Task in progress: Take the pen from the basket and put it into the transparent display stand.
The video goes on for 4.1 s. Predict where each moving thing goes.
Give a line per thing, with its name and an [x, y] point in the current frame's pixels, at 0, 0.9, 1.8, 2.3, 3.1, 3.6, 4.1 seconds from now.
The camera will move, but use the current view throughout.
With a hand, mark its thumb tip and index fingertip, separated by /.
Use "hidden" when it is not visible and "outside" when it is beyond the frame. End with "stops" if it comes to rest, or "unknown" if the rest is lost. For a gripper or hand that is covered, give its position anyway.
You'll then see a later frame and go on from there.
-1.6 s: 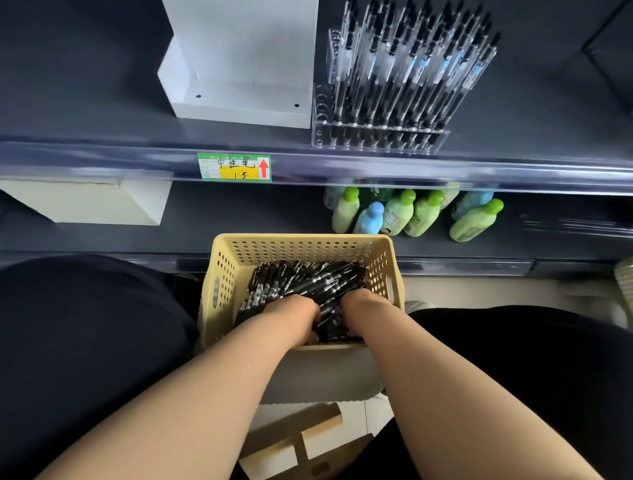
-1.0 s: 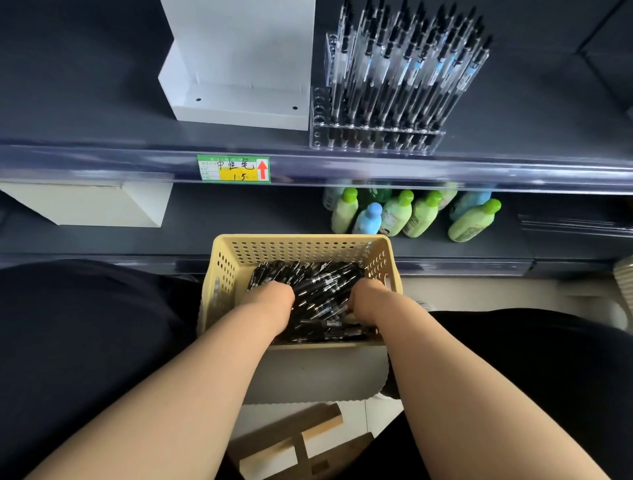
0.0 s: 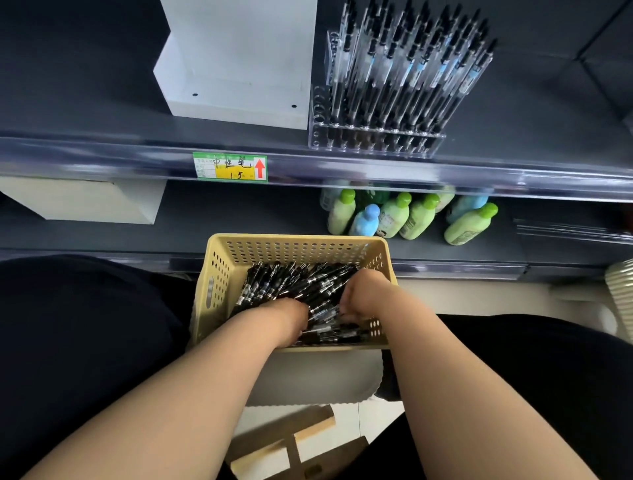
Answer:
clear pen with black top: hidden [336, 133] outside [332, 20] stops
clear pen with black top: hidden [294, 111] [294, 38] [301, 25] [322, 39] [331, 54] [336, 61]
left hand: [292, 329]/[299, 326] [305, 96]/[310, 75] outside outside [320, 20]/outside [318, 34]/outside [323, 39]/outside
right hand: [344, 308]/[343, 305] [367, 90]/[351, 76] outside outside outside outside outside

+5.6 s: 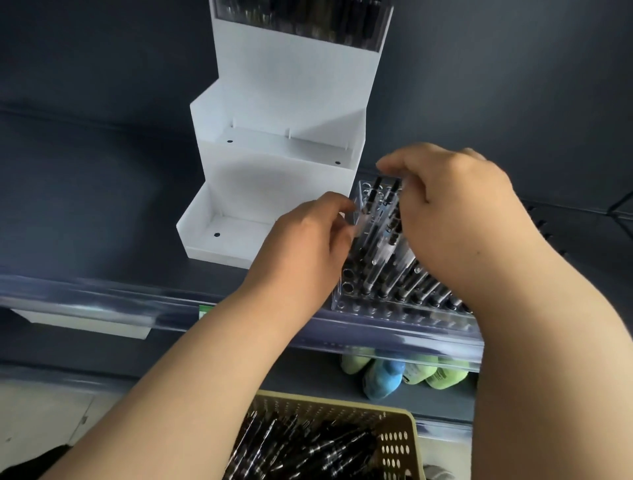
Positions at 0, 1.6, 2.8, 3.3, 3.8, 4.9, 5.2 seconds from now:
clear pen with black top: [363, 218] [363, 241] stops
clear pen with blue label: hidden hidden [275, 466] [234, 442] [241, 441] [286, 461] [280, 462]
left hand: [349, 223]/[353, 203] outside/[283, 472] [270, 458]/[269, 455] [230, 419]/[232, 412] [240, 419]/[245, 413] [290, 437]/[289, 411] [282, 442]/[284, 414]
right hand: [414, 181]/[377, 152] outside/[345, 479] outside unknown

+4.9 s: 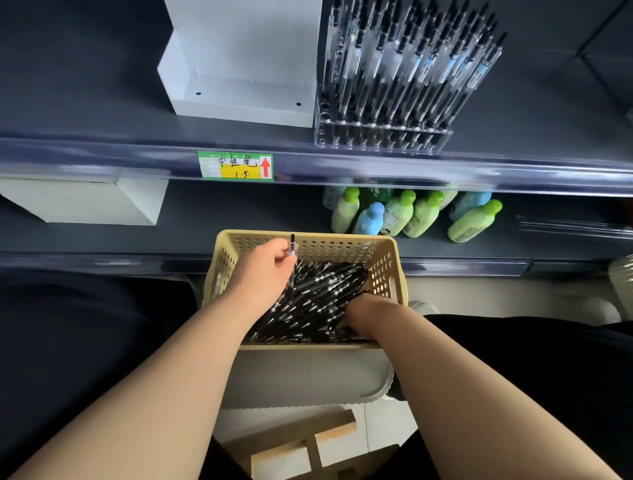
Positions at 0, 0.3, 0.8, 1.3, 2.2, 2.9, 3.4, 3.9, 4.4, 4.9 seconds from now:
clear pen with blue label: [292, 269] [288, 268] [296, 226] outside [322, 26] [334, 67] [332, 79] stops
clear pen with black top: hidden hidden [340, 269] outside [350, 8] [344, 12] [344, 12] [344, 12] hidden hidden
left hand: [292, 250]/[289, 239] [287, 251]/[285, 239] [297, 211]/[299, 199] outside [325, 5]/outside [342, 53]/[337, 29] [333, 75]/[321, 64] [335, 108]/[314, 102] [341, 128]/[311, 124] [345, 141]/[318, 146]
right hand: [364, 325]/[359, 320] [362, 341]/[353, 336] [333, 266]/[343, 264] outside outside outside outside [536, 29]/[526, 22] [414, 150]/[439, 131] [417, 138]/[440, 134]

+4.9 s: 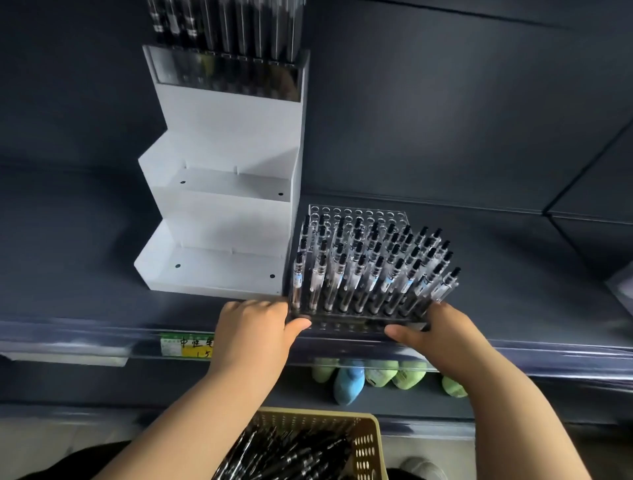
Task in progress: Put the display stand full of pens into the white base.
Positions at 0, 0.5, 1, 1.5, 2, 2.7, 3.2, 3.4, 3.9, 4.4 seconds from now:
transparent stand full of pens: [358, 313] [367, 315] [371, 298] [282, 240] [222, 158] [218, 151] [223, 169] [226, 171] [227, 172] [231, 170]
clear pen with blue label: [298, 282] [309, 279] [297, 262] [175, 172] [96, 63] [110, 73] [129, 103] [132, 103] [129, 111] [135, 111]
left hand: [311, 325]/[282, 333] [328, 310]/[294, 303] [313, 317]/[285, 314] [213, 232]/[200, 210] [136, 139]/[118, 99] [152, 140]/[135, 120] [163, 157]/[139, 123] [168, 174]/[150, 148] [167, 159]/[149, 129] [155, 157]/[145, 128]
right hand: [385, 323]/[409, 317] [386, 329]/[414, 316] [396, 311]/[438, 312] [317, 257]/[350, 234] [260, 170]/[310, 148] [252, 155]/[286, 146] [256, 175]/[298, 138] [260, 176]/[296, 154] [265, 175]/[292, 147] [274, 176]/[298, 137]

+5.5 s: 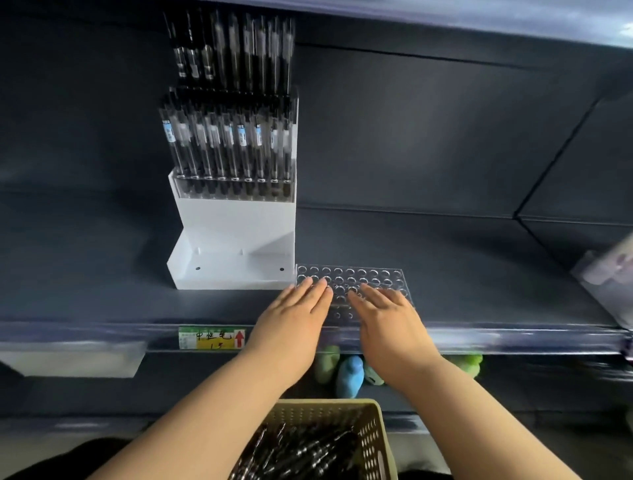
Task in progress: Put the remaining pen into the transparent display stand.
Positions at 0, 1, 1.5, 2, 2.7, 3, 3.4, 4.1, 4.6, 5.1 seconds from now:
black retractable pen: hidden hidden hidden hidden [325, 419] [329, 342] [421, 226] [399, 246] [412, 246] [407, 251]
black retractable pen: hidden hidden hidden hidden [283, 435] [319, 415] [342, 289] [366, 263] [367, 263] [388, 264]
left hand: [309, 313]/[335, 269] [272, 428]/[288, 382] [255, 460]/[268, 436] [226, 447]/[250, 439] [272, 460]/[269, 448] [321, 422]/[316, 415] [350, 282]/[347, 268] [367, 260]/[368, 246] [370, 260]/[371, 247] [391, 263]/[390, 247]
right hand: [363, 318]/[348, 283] [316, 424]/[308, 414] [331, 460]/[315, 426] [337, 454]/[326, 444] [307, 407]/[300, 366] [336, 329]/[303, 320] [405, 235]/[395, 235] [400, 253]/[399, 248] [400, 256]/[407, 258] [398, 262]/[399, 259]

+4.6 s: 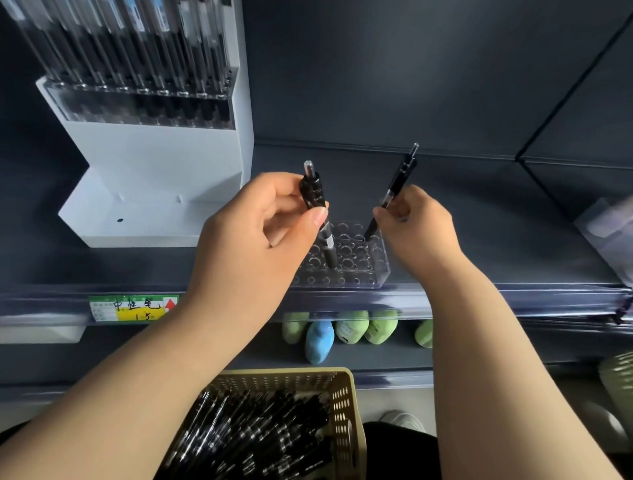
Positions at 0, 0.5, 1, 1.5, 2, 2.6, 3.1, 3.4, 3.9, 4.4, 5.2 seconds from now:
black retractable pen: [320, 214] [353, 215] [398, 186] [389, 208] stops
black retractable pen: hidden hidden hidden hidden hidden hidden hidden hidden [187, 426] [222, 424] [243, 283]
black retractable pen: hidden hidden hidden hidden hidden hidden hidden hidden [289, 433] [302, 428] [472, 197]
left hand: [325, 210]/[326, 190] [356, 214]/[355, 191] [404, 179]/[409, 165] [393, 198]/[380, 203] [386, 215]/[365, 198] [208, 415]/[225, 378] [202, 456]/[205, 444] [196, 454]/[203, 415] [175, 471]/[179, 448] [201, 473]/[219, 429] [257, 285]/[262, 273]
right hand: [377, 205]/[386, 208] [374, 213]/[377, 209] [405, 232]/[387, 228] [427, 249]/[408, 255] [414, 247]/[405, 257] [306, 382]/[302, 376] [292, 465]/[282, 422] [300, 442]/[287, 411] [287, 445]/[291, 429] [305, 430]/[293, 424] [436, 180]/[422, 235]

